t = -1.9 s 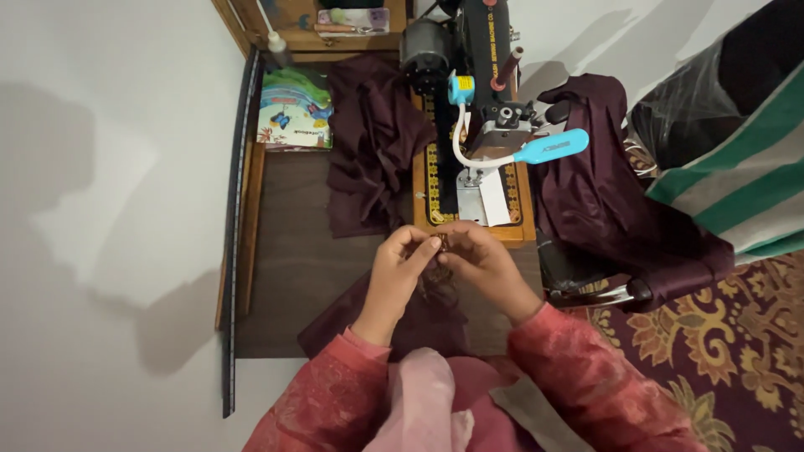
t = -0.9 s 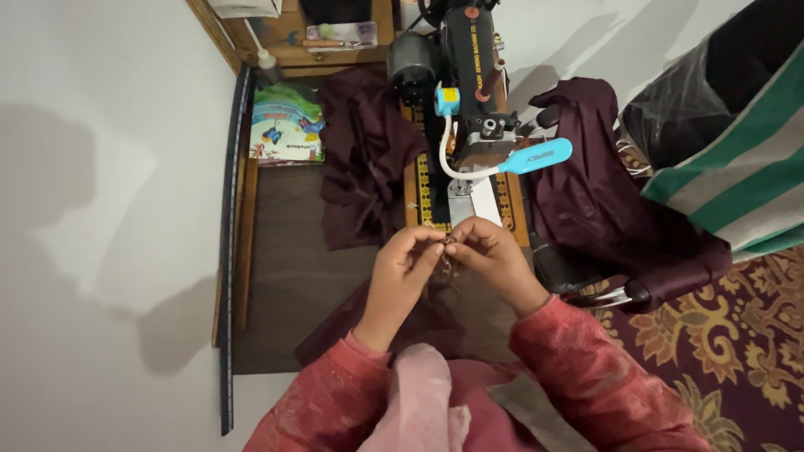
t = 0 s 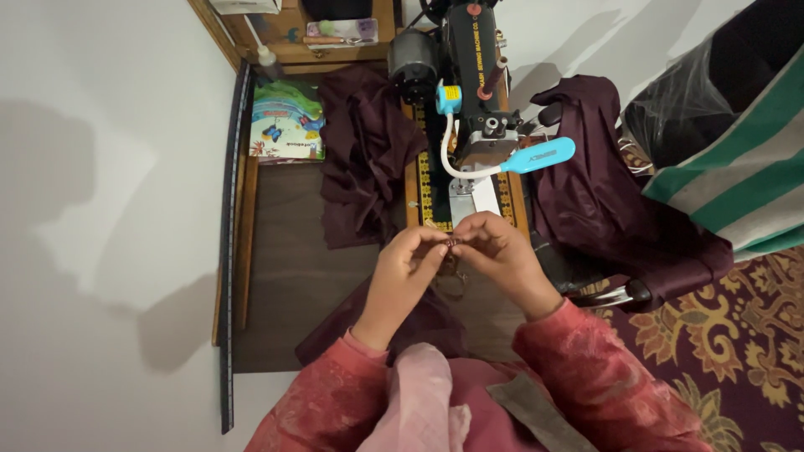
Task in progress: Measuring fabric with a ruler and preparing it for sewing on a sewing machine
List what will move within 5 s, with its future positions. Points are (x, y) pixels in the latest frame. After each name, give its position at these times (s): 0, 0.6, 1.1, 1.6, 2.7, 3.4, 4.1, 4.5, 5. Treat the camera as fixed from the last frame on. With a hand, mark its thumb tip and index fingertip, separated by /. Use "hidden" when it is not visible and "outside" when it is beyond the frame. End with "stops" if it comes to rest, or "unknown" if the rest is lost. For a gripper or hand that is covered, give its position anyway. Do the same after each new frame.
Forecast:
right hand: (459, 249)/(459, 234) (458, 246)/(452, 241) (455, 251)/(447, 239) (456, 251)/(447, 240) (453, 247)/(450, 242) (449, 244)/(452, 235) (456, 256)/(446, 238) (455, 249)/(449, 239) (450, 257)/(442, 247)

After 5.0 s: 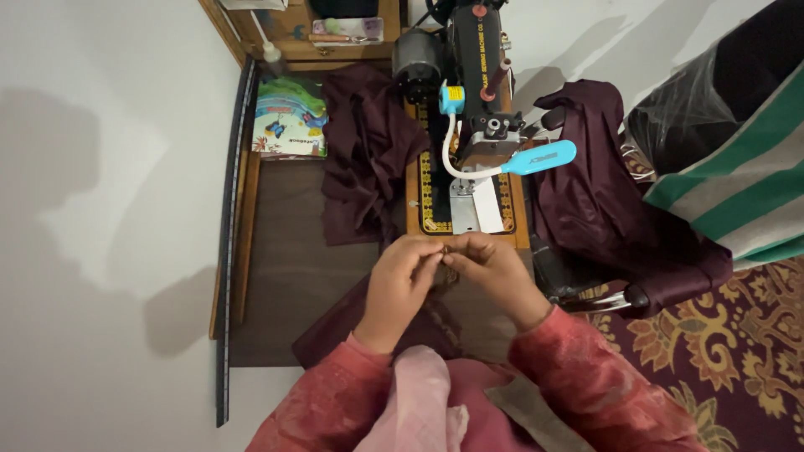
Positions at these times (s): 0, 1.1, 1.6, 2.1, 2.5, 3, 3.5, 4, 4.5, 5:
left hand: (437, 255)/(435, 245) (435, 255)/(436, 248) (437, 259)/(439, 243) (433, 260)/(438, 249) (434, 258)/(436, 247) (436, 263)/(438, 248) (407, 245)/(406, 238) (432, 258)/(429, 248) stops
right hand: (451, 258)/(443, 249) (450, 256)/(445, 233) (453, 254)/(449, 234) (451, 257)/(451, 223) (449, 258)/(453, 220) (451, 250)/(449, 225) (451, 252)/(441, 237) (444, 253)/(441, 227) (447, 253)/(443, 224) (454, 240)/(437, 263)

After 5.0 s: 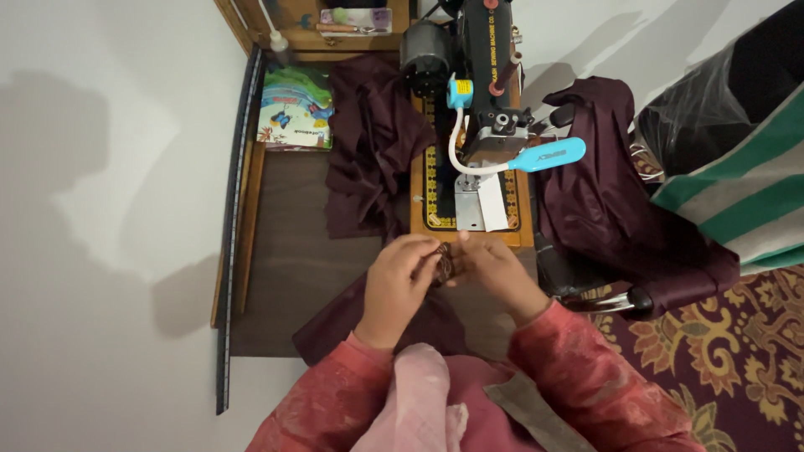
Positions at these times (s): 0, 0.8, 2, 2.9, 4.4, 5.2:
right hand: (460, 237)/(442, 259) (450, 259)/(443, 244) (452, 265)/(438, 244) (446, 268)/(442, 228) (451, 255)/(450, 225) (446, 270)/(438, 252)

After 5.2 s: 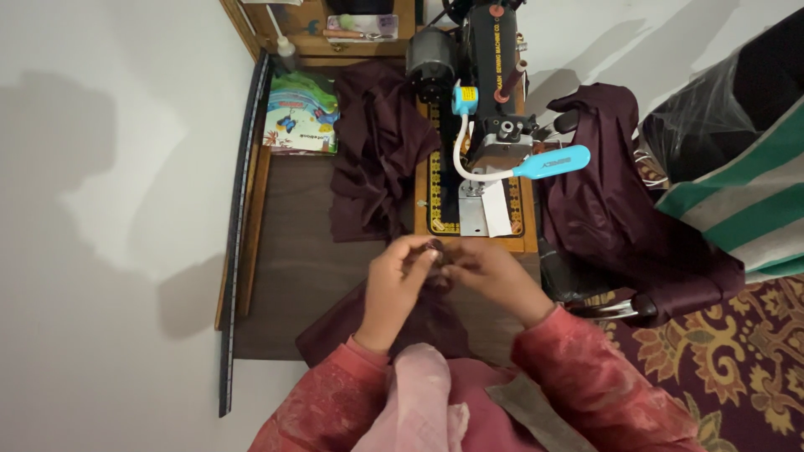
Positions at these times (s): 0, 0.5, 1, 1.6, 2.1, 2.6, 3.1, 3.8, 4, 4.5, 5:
maroon and gold fabric trim strip: (437, 261) (400, 237) (424, 252) (437, 256) (433, 255) (435, 266) (443, 264) (430, 255) (431, 255) (428, 256) (437, 251)
left hand: (431, 254)/(432, 241) (392, 234)/(394, 221) (421, 248)/(421, 234) (429, 261)/(431, 239) (426, 254)/(430, 243) (425, 256)/(425, 245) (431, 263)/(434, 254) (428, 261)/(430, 247) (424, 258)/(423, 243) (420, 254)/(418, 242) (428, 261)/(428, 249)
right hand: (448, 272)/(440, 254) (467, 285)/(465, 265) (436, 256)/(424, 252) (440, 251)/(432, 252) (436, 259)/(435, 225) (449, 251)/(431, 230) (449, 248)/(437, 240) (438, 261)/(439, 231) (439, 262)/(435, 225) (443, 266)/(432, 227) (440, 256)/(440, 219)

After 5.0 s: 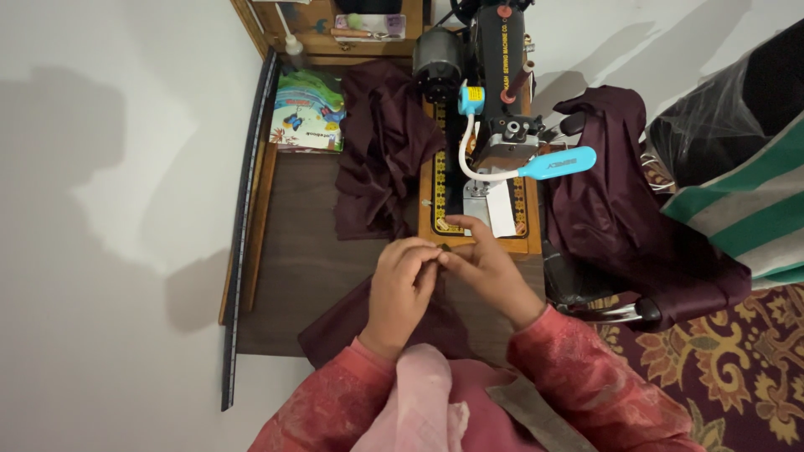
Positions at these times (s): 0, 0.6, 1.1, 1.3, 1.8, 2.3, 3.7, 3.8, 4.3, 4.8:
maroon and gold fabric trim strip: (442, 252) (435, 254) (429, 258) (433, 258) (436, 260) (434, 255) (453, 270) (453, 271) (443, 269) (450, 265)
left hand: (433, 261)/(434, 250) (433, 260)/(436, 249) (421, 250)/(421, 240) (426, 256)/(425, 244) (428, 258)/(426, 245) (436, 268)/(438, 242) (437, 284)/(441, 261) (437, 285)/(441, 263) (449, 283)/(451, 262) (449, 279)/(444, 256)
right hand: (445, 258)/(446, 220) (445, 264)/(446, 219) (442, 277)/(433, 277) (444, 274)/(435, 273) (450, 270)/(436, 269) (449, 262)/(441, 262) (441, 276)/(445, 270) (442, 276)/(445, 272) (462, 265)/(456, 280) (450, 265)/(453, 275)

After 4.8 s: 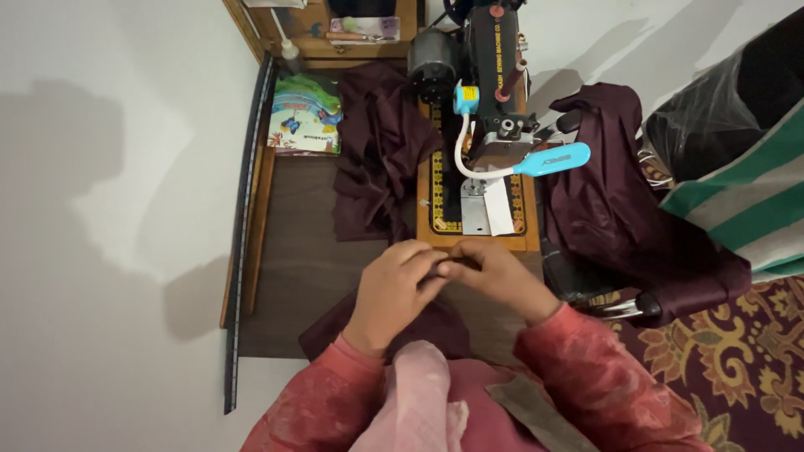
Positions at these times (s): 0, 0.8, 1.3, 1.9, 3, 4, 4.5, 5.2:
maroon and gold fabric trim strip: (446, 264) (436, 264) (443, 256) (446, 249) (439, 249) (430, 255) (419, 262) (325, 279)
left hand: (445, 277)/(440, 255) (444, 276)/(440, 253) (441, 267)/(434, 247) (443, 265)/(442, 241) (434, 266)/(434, 236) (433, 264)/(429, 248) (421, 270)/(417, 256) (335, 284)/(326, 274)
right hand: (446, 263)/(450, 273) (457, 262)/(459, 271) (449, 255)/(448, 254) (448, 256)/(453, 249) (443, 255)/(443, 244) (444, 258)/(440, 250) (434, 265)/(428, 253) (384, 299)/(376, 268)

